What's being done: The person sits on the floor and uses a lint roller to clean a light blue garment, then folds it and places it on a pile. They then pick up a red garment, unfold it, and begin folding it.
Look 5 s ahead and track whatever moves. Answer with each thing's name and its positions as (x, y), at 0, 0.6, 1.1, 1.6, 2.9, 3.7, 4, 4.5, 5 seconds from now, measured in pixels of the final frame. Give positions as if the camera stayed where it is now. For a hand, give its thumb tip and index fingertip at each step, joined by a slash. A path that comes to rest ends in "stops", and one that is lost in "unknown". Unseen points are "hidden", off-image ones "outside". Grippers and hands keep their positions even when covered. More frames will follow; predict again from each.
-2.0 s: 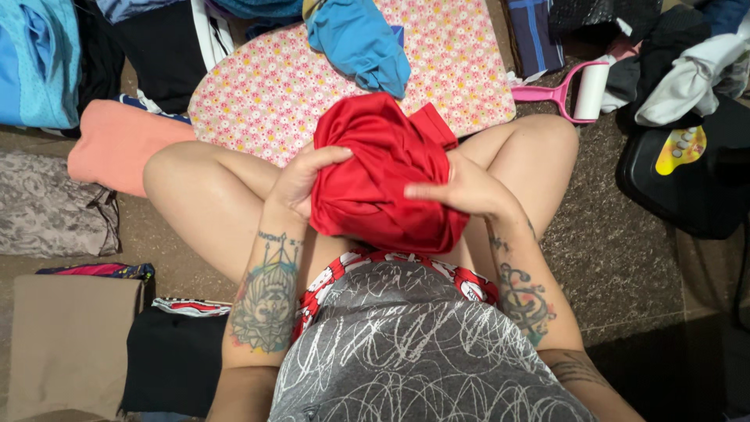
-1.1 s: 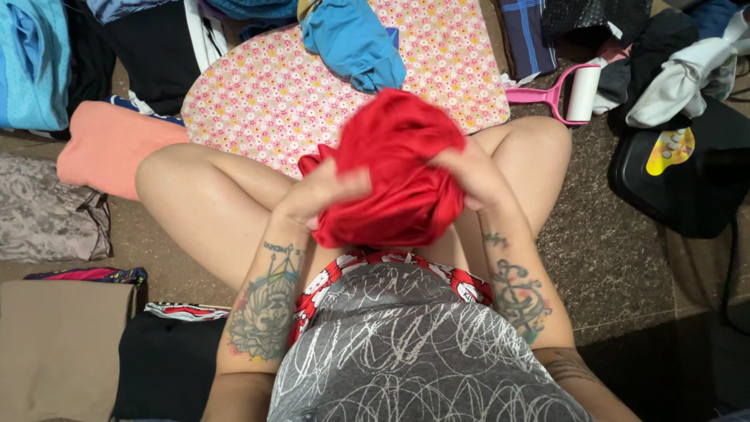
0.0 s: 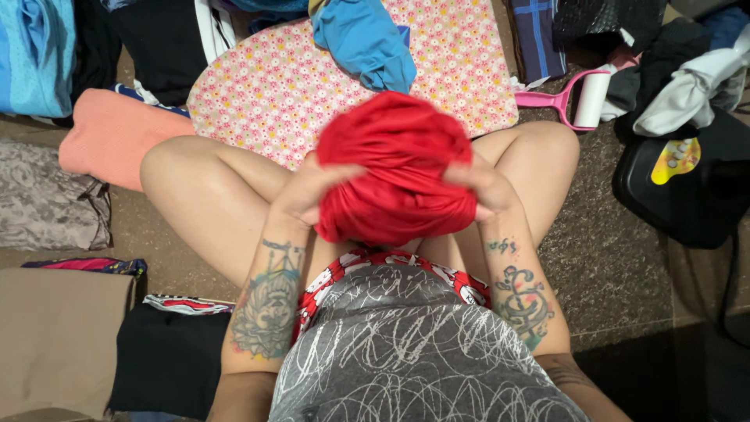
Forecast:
red long-sleeved shirt with white logo: (395, 170) (397, 177) (388, 180) (402, 172) (375, 173) (390, 145) (412, 143) (385, 153) (396, 129)
left hand: (364, 172)/(376, 138) (355, 183)/(382, 159) (354, 174)/(378, 150) (368, 166)/(383, 146) (370, 192)/(375, 183) (338, 139)/(355, 118) (349, 166)/(355, 129) (342, 137)/(367, 136) (298, 119)/(311, 105)
right hand: (436, 178)/(419, 143) (435, 165)/(410, 142) (434, 175)/(408, 137) (440, 150)/(413, 134) (419, 126)/(417, 117) (449, 117)/(436, 121) (523, 83)/(509, 76) (426, 182)/(412, 162) (572, 92)/(538, 79)

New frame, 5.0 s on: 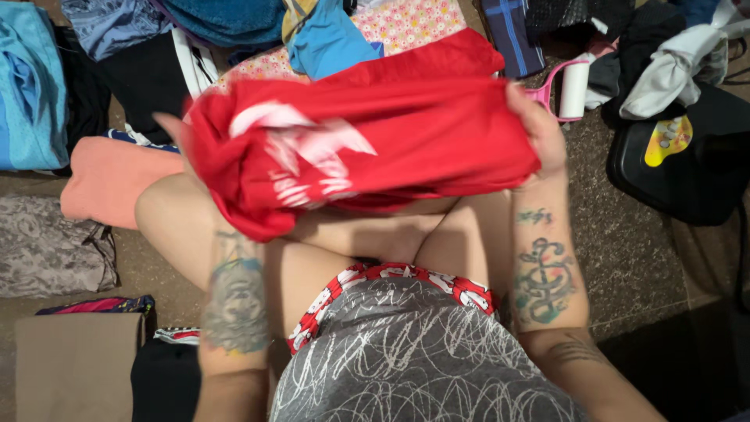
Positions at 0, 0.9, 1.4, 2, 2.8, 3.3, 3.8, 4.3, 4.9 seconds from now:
red long-sleeved shirt with white logo: (363, 143) (360, 151) (354, 159) (360, 164) (360, 163) (364, 159) (360, 162) (359, 170) (370, 164)
left hand: (269, 146)/(281, 131) (326, 163)/(342, 148) (298, 171)/(315, 154) (326, 184)/(341, 174) (343, 208)/(347, 203) (354, 206)/(357, 186) (351, 221)/(350, 200) (311, 176)/(333, 165) (342, 186)/(308, 165)
right hand: (525, 85)/(491, 78) (412, 163)/(396, 150) (405, 171)/(391, 151) (427, 127)/(399, 117) (433, 112)/(405, 110) (420, 136)/(401, 132) (418, 146)/(396, 142) (416, 147)/(395, 150) (418, 158)/(405, 131)

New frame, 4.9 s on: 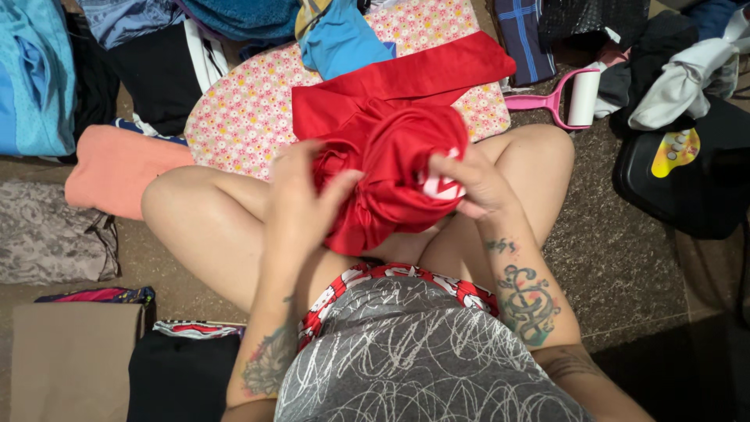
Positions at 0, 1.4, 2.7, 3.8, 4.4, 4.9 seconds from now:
red long-sleeved shirt with white logo: (384, 162) (381, 164) (381, 167) (374, 148) (361, 158) (337, 160)
left hand: (354, 183)/(321, 160) (354, 173)/(347, 167) (357, 147)/(363, 156) (169, 196)/(131, 187) (304, 214)/(292, 200) (337, 211)/(324, 200)
right hand: (434, 159)/(421, 131) (406, 187)/(396, 148) (435, 195)/(401, 164) (524, 125)/(510, 114) (430, 196)/(432, 128) (367, 227)/(356, 195)

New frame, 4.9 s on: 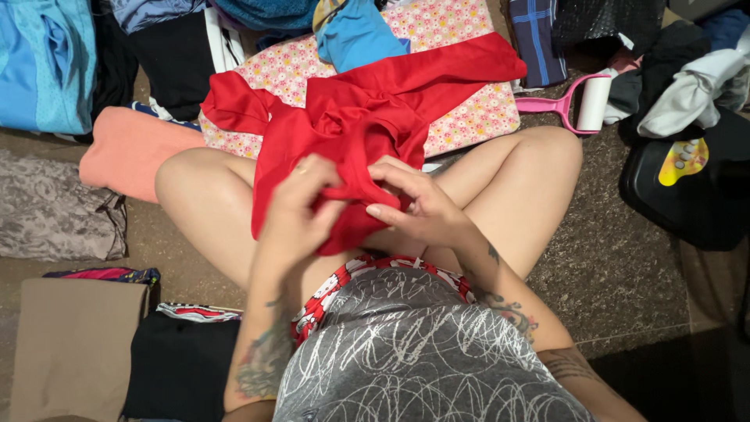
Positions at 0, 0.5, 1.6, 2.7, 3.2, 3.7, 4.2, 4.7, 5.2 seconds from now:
red long-sleeved shirt with white logo: (349, 147) (347, 144) (406, 147) (399, 133) (381, 86) (380, 88) (399, 103) (395, 103) (412, 115)
left hand: (346, 197)/(334, 185) (239, 180)/(239, 174) (311, 191)/(319, 158) (209, 142)/(200, 124) (258, 144)/(231, 140) (268, 160)/(263, 161) (304, 117)/(297, 117) (195, 97)/(216, 93) (170, 104)/(193, 104)
right hand: (374, 216)/(366, 183) (430, 116)/(450, 112) (524, 146)/(499, 134) (665, 18)/outside (534, 99)/(538, 92) (514, 105)/(521, 96) (548, 139)/(545, 122) (586, 111)/(575, 98) (686, 107)/(664, 103)

